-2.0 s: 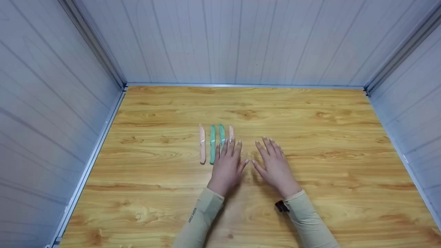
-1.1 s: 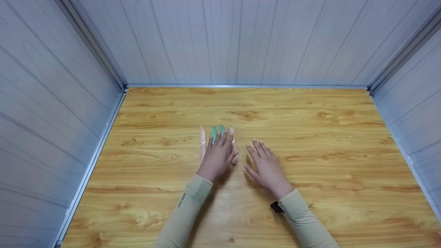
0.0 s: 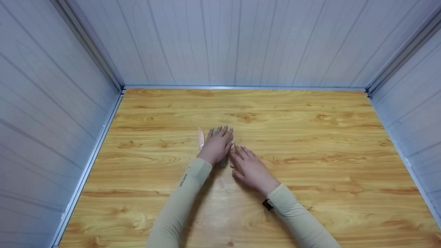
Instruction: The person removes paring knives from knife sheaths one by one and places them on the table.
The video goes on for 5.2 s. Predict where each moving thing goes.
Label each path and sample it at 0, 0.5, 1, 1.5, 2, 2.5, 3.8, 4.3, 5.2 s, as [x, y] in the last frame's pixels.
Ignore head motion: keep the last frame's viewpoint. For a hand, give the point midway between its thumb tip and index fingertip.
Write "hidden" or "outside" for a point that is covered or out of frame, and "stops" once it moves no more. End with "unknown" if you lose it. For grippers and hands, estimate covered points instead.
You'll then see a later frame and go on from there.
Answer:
pink paring knife with white blade: [233, 147] hidden hidden hidden [232, 146] [232, 145] [238, 142] [243, 143] [251, 147]
left hand: [231, 133] [232, 133] [233, 134] [232, 135] [232, 136] [231, 134] [234, 135] [234, 136] [242, 140]
right hand: [229, 160] [226, 160] [226, 160] [226, 159] [226, 154] [227, 151] [236, 150] [243, 149] [252, 149]

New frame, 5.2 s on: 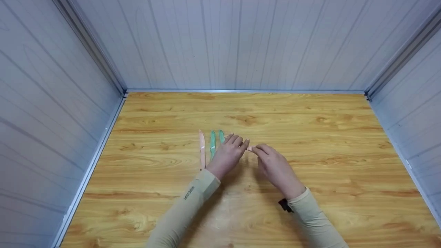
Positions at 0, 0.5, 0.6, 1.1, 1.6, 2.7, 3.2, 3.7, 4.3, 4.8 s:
pink paring knife with white blade: [251, 149] [254, 152] [255, 153] [256, 156] [257, 159] [260, 162] [260, 161] [261, 162] stops
pink knife sheath: hidden hidden hidden [247, 155] [248, 160] [249, 162] [249, 161] [249, 162] stops
left hand: [242, 142] [245, 145] [248, 147] [247, 151] [249, 158] [251, 161] stops
right hand: [252, 151] [258, 154] [259, 155] [262, 156] [264, 159] [266, 163] [265, 161] [267, 162] stops

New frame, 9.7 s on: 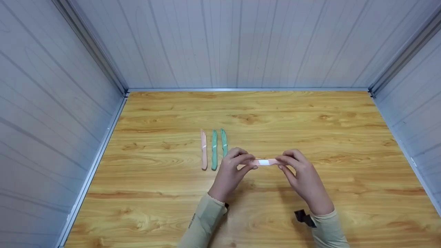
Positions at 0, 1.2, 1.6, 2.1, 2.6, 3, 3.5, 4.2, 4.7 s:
pink paring knife with white blade: [269, 162] [271, 162] [271, 163] [272, 164] [275, 164] [277, 164] [282, 163] [282, 160] [278, 161]

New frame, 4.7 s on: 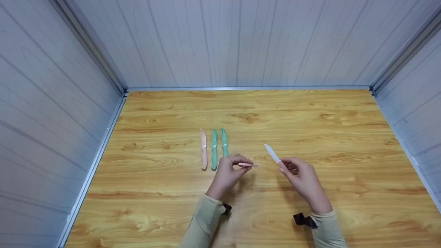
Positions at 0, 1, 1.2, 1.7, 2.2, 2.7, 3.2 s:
pink paring knife with white blade: [278, 161] [267, 157] [263, 155] [257, 150] [254, 149] stops
pink knife sheath: [247, 165] [244, 162] [245, 159] [245, 154] stops
left hand: [250, 164] [243, 154] [243, 152] [243, 147] stops
right hand: [278, 164] [266, 160] [261, 156] [254, 150] [250, 149] stops

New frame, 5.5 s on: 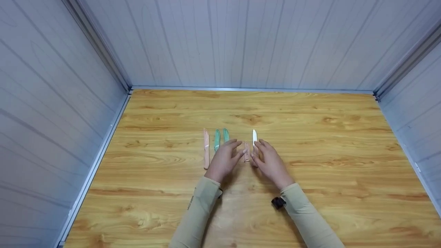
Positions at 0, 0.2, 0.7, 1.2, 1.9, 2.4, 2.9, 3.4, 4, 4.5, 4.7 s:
green sheathed paring knife: [227, 136] [227, 136] [227, 136] [227, 136] [227, 136] [227, 136] [227, 136] [224, 146] stops
left hand: [242, 144] [238, 144] [230, 143] [228, 141] [229, 136] [230, 137] [231, 139] stops
right hand: [251, 147] [247, 149] [235, 157] [227, 163] [221, 169] [221, 168] [222, 167] [222, 161] [223, 160] stops

